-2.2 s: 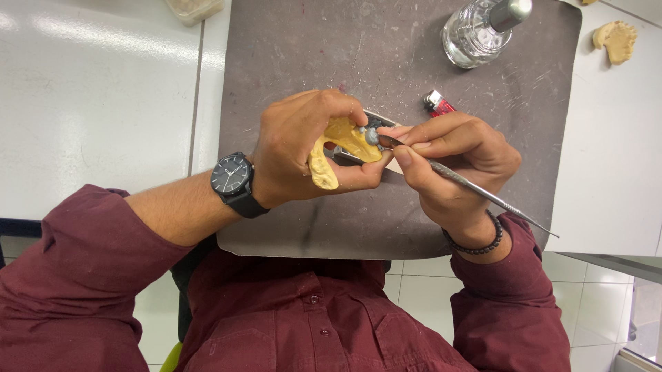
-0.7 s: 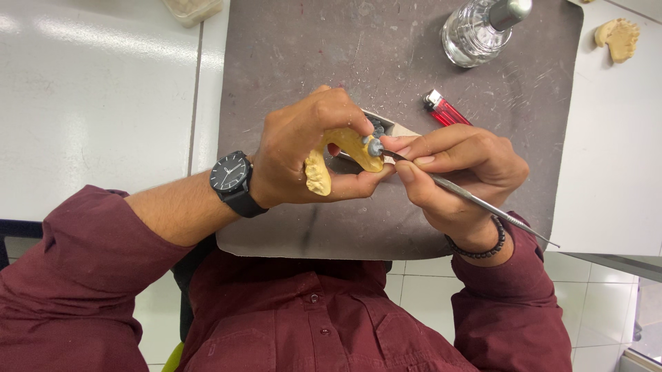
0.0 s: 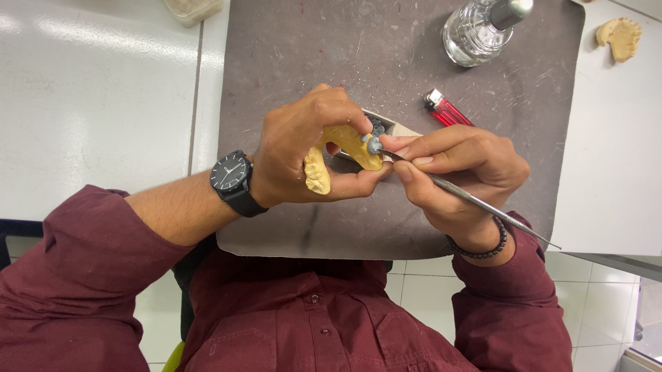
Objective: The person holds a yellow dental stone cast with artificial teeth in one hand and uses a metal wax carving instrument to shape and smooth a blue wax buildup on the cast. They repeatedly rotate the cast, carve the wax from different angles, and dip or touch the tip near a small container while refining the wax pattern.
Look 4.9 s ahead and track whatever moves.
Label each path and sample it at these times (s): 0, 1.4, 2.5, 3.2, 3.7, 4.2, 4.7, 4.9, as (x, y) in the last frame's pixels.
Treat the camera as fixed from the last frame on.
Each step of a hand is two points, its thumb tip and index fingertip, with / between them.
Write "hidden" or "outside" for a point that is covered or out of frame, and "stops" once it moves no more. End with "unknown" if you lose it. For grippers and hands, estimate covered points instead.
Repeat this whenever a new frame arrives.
yellow dental cast with blue wax: (341, 141) (340, 139) (338, 120) (339, 125) (338, 124) (330, 171) (337, 172) (337, 157)
metal wax carving instrument: (468, 197) (467, 194) (467, 165) (468, 171) (457, 178) (484, 168) (515, 195) (509, 190)
left hand: (382, 167)/(363, 124) (380, 166)/(362, 124) (382, 142)/(356, 106) (383, 145)/(357, 105) (386, 144)/(358, 107) (380, 192)/(347, 150) (387, 189)/(353, 153) (382, 170)/(352, 138)
right hand: (402, 162)/(425, 162) (402, 157)/(426, 158) (396, 131)/(420, 132) (401, 128)/(420, 130) (441, 153)/(411, 117) (430, 114)/(457, 112) (494, 128)/(441, 113) (496, 107)/(450, 86)

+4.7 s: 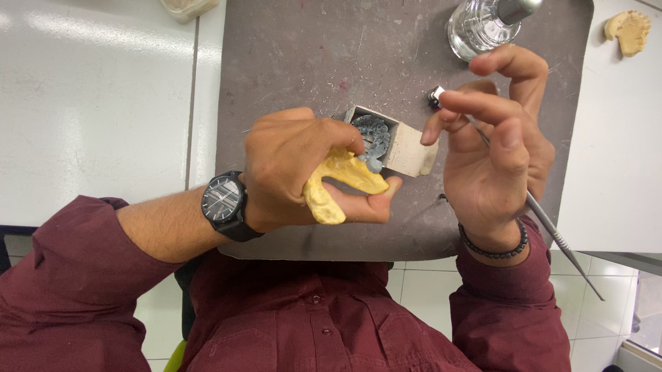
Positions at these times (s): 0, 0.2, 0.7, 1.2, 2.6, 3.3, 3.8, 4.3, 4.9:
yellow dental cast with blue wax: (339, 172) (339, 156) (392, 100) (409, 115) (402, 120) stops
metal wax carving instrument: (528, 196) (520, 191) (470, 161) (548, 172) (503, 189) (493, 193) stops
left hand: (392, 189)/(357, 152) (386, 169)/(356, 136) (396, 150)/(399, 69) (400, 138)/(415, 67) (398, 144)/(413, 87) (397, 141)/(413, 90) stops
right hand: (507, 126)/(449, 110) (509, 103)/(459, 81) (425, 85)/(425, 62) (466, 88)/(488, 70) (421, 135)/(447, 132) (419, 139)/(448, 143) stops

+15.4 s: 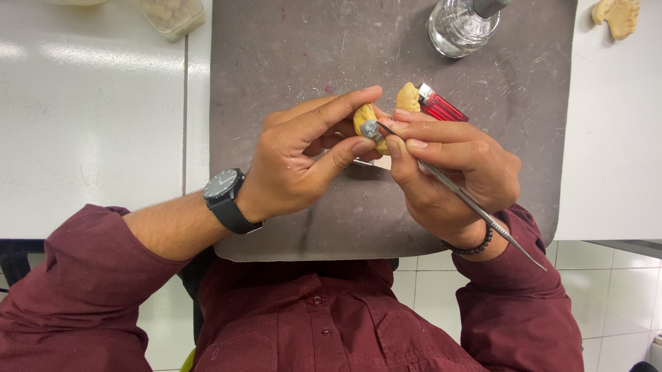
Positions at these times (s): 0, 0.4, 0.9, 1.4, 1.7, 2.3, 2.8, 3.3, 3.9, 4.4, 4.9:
yellow dental cast with blue wax: (367, 122) (367, 121) (366, 121) (366, 122) (365, 121) (393, 121) (397, 71) (382, 71) (383, 94) (411, 198) (398, 121)
metal wax carving instrument: (458, 192) (459, 193) (460, 195) (460, 192) (459, 195) (514, 140) (472, 103) (399, 100) (432, 103) (501, 218) (470, 144)
left hand: (364, 145)/(372, 97) (364, 143)/(371, 96) (364, 145)/(370, 94) (365, 145)/(372, 97) (363, 146)/(371, 96) (363, 148)/(368, 111) (359, 124)/(361, 115) (355, 127)/(341, 129) (355, 110)/(362, 94) (329, 101)/(325, 100) (344, 138)/(340, 88)
right hand: (393, 138)/(418, 140) (392, 137)/(416, 139) (389, 139)/(414, 141) (391, 136)/(418, 138) (386, 140)/(415, 142) (499, 90)/(485, 69) (399, 59)/(414, 37) (384, 67)/(394, 50) (395, 65)/(398, 62) (424, 161)/(428, 144) (417, 87)/(410, 76)

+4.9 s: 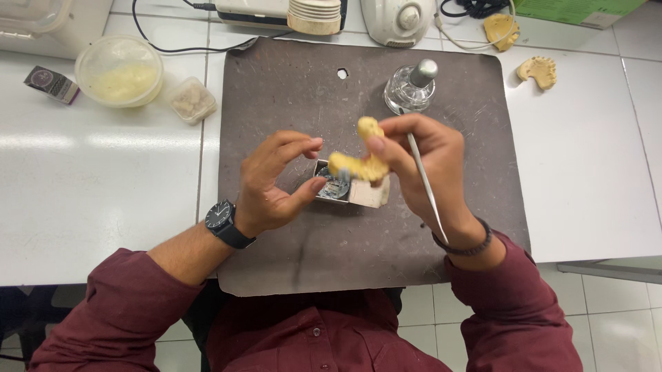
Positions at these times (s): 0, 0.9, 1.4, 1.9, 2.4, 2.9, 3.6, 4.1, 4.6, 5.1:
yellow dental cast with blue wax: (364, 161) (332, 114) (323, 130) (324, 153) (327, 137) (321, 147) (324, 155) (320, 158) (322, 145) (322, 134)
metal wax carving instrument: (422, 174) (381, 159) (379, 167) (381, 172) (395, 167) (388, 180) (383, 202) (428, 177) (430, 172) (426, 170)
left hand: (326, 180)/(318, 142) (335, 118)/(343, 99) (341, 148)/(333, 114) (339, 158)/(342, 131) (309, 113)/(343, 123) (297, 126)/(336, 140) (307, 143)/(340, 145) (305, 168)/(336, 154) (345, 163)/(346, 139) (353, 163)/(350, 133)
right hand: (372, 135)/(368, 128) (352, 125)/(357, 108) (347, 141)/(351, 129) (345, 145)/(347, 135) (354, 138)/(355, 130) (349, 158)/(352, 144) (344, 176)/(358, 163) (422, 156)/(375, 149) (373, 156)/(381, 150) (365, 153)/(376, 146)

